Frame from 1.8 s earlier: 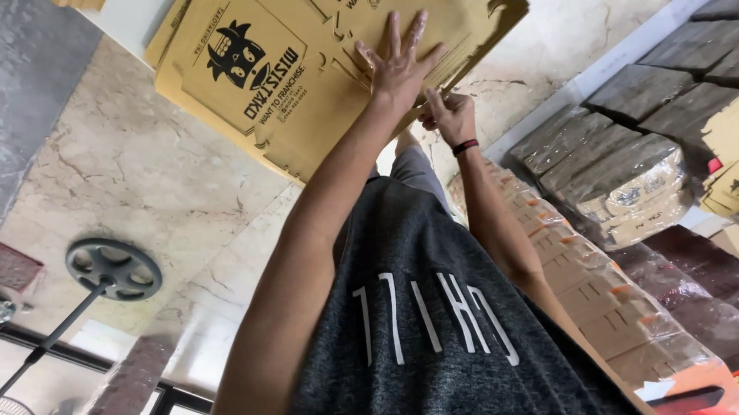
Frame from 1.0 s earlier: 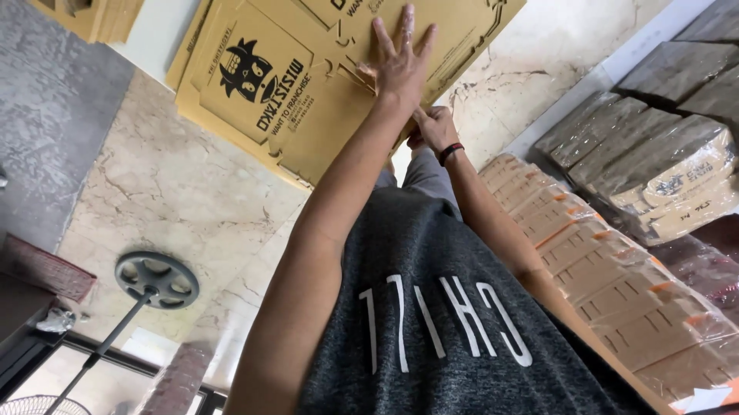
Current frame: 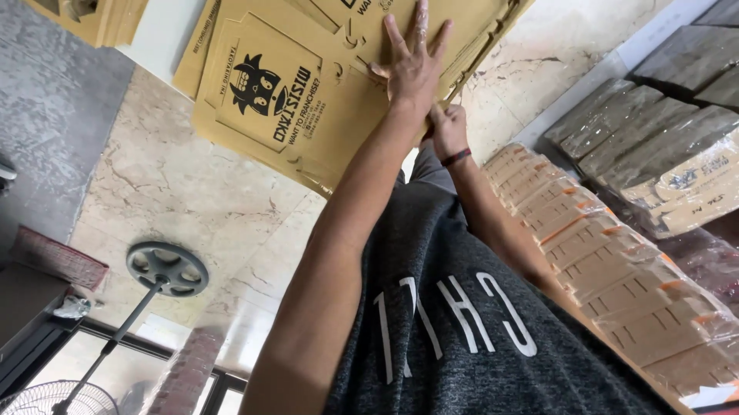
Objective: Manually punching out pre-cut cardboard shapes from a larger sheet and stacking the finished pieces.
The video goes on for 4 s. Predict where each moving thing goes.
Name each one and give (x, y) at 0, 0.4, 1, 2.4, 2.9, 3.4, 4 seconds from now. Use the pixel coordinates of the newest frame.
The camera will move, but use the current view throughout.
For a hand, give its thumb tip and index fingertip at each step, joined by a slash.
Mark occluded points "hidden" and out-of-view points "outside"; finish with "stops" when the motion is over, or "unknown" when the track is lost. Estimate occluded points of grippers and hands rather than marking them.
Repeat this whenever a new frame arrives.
bunch of cardboard offcut frames: (360, 67) (363, 74) (359, 68) (352, 51) (354, 57) (357, 69) (368, 93)
left hand: (397, 74)/(450, 22) (403, 74)/(436, 27) (401, 129)/(381, 74) (382, 191)/(372, 172) (393, 193)/(381, 177) (381, 194)/(371, 192) (365, 189)/(361, 183)
right hand: (429, 107)/(434, 124) (421, 114)/(433, 148) (408, 121)/(415, 151) (406, 120)/(410, 124) (423, 109)/(428, 107) (455, 79)/(442, 113) (478, 85)/(469, 37)

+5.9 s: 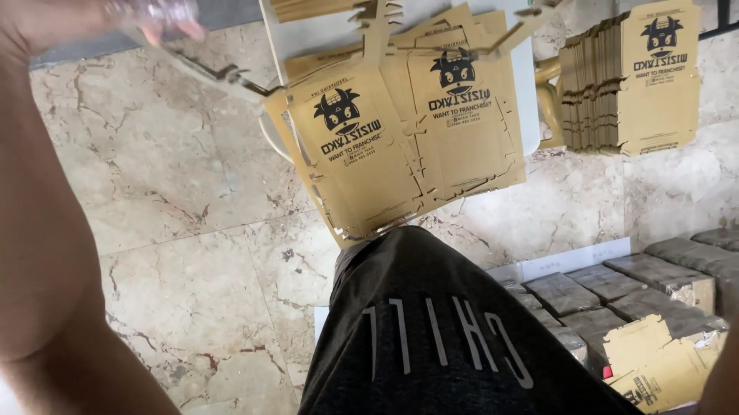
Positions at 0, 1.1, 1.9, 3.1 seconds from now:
bunch of cardboard offcut frames: (375, 29) (447, 98) (457, 89) (491, 100)
left hand: (121, 84)/(134, 67) (259, 112)/(260, 118) (276, 95)/(259, 118) (269, 114)/(286, 97)
right hand: (634, 60)/(635, 52) (594, 93)/(604, 125) (626, 82)/(622, 108) (719, 99)/(684, 115)

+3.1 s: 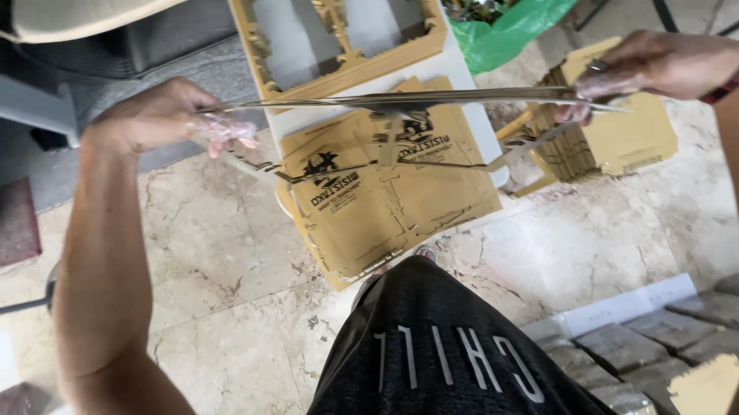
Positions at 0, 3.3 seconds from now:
bunch of cardboard offcut frames: (387, 121) outside
left hand: (219, 151)/(232, 140) (242, 5)/outside
right hand: (589, 91)/(573, 110) outside

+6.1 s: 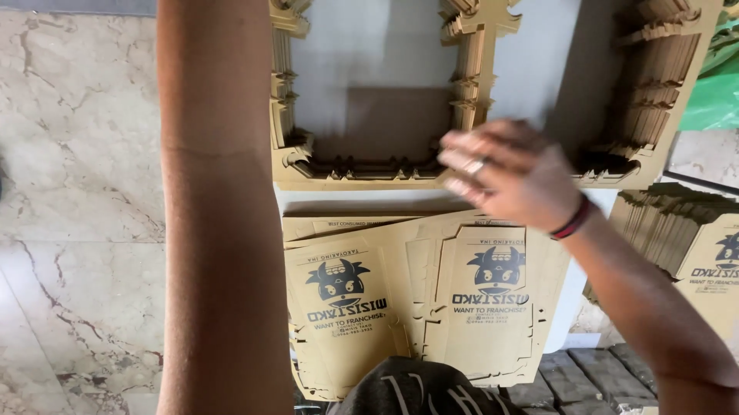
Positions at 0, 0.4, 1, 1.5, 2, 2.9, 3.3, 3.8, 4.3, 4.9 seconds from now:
bunch of cardboard offcut frames: (483, 35) (485, 46) (478, 63) (481, 74) (480, 79) (543, 170) (492, 157) (470, 151) (476, 116) (486, 123)
right hand: (470, 139)/(474, 133) (416, 186)/(412, 170) (418, 196)/(413, 173) (369, 189)/(362, 177) (359, 207)/(348, 186) (376, 199)/(361, 179) (369, 183)/(358, 168) (356, 213)/(338, 191) (360, 201)/(350, 181) (603, 211)/(637, 145)

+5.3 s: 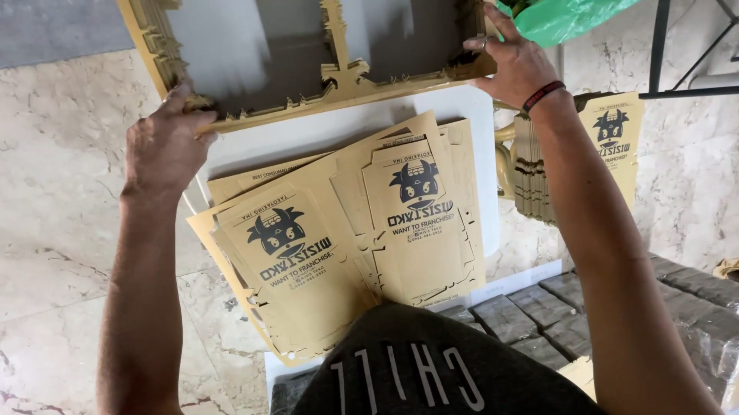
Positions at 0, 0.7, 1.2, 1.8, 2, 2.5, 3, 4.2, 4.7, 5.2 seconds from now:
bunch of cardboard offcut frames: (335, 21) (335, 26) (331, 13) outside outside (325, 9) (330, 7) (336, 11) (338, 21) (326, 5)
left hand: (214, 139)/(217, 118) (223, 148)/(221, 104) (223, 134)/(217, 125) (169, 80)/(141, 88) (175, 61)/(93, 32) (161, 70)/(153, 70) (170, 99)/(134, 35) (192, 114)/(200, 105) (193, 133)/(194, 98) (189, 120)/(198, 96)
right hand: (474, 85)/(469, 42) (451, 96)/(451, 62) (457, 83)/(454, 68) (514, 20)/(517, 33) (476, 11)/(501, 10) (480, 21)/(494, 25) (481, 20)/outside (483, 14)/(497, 2) (490, 35)/(476, 14) (466, 14)/outside

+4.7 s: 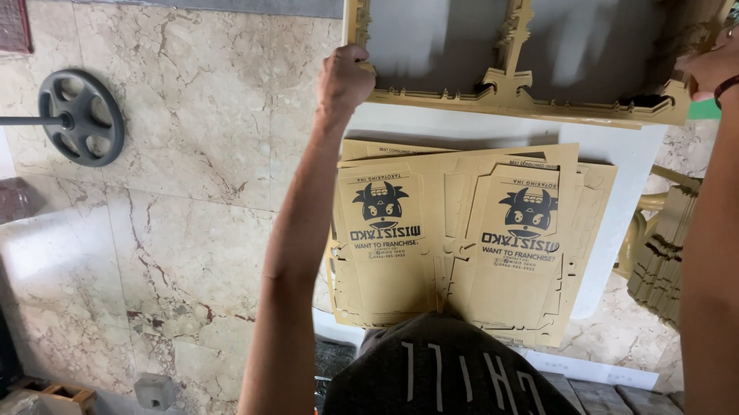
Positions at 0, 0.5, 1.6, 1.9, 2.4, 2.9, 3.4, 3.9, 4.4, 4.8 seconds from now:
bunch of cardboard offcut frames: (517, 21) (514, 1) outside (499, 72) stops
single cardboard offcut frame: (445, 236) (445, 236) (445, 236) (445, 236) (445, 236) (445, 236) (437, 224) (447, 241) (441, 246) (415, 284)
left hand: (355, 84)/(367, 55) (356, 72)/(371, 55) (343, 97)/(367, 34) (339, 127)/(318, 49) (346, 226)/(327, 187) (352, 290)/(322, 262) (335, 298)/(322, 293) (329, 323)/(328, 318) (313, 317)/(319, 307) (235, 321)/(224, 299)
right hand: (684, 79)/(676, 52) (667, 46)/(701, 26) (700, 30)/(710, 26) (734, 70)/outside (654, 121)/(665, 93) (603, 258)/(637, 243) (548, 309)/(563, 302) (563, 323)/(577, 314) (547, 346)/(564, 329) (645, 384)/(676, 393)

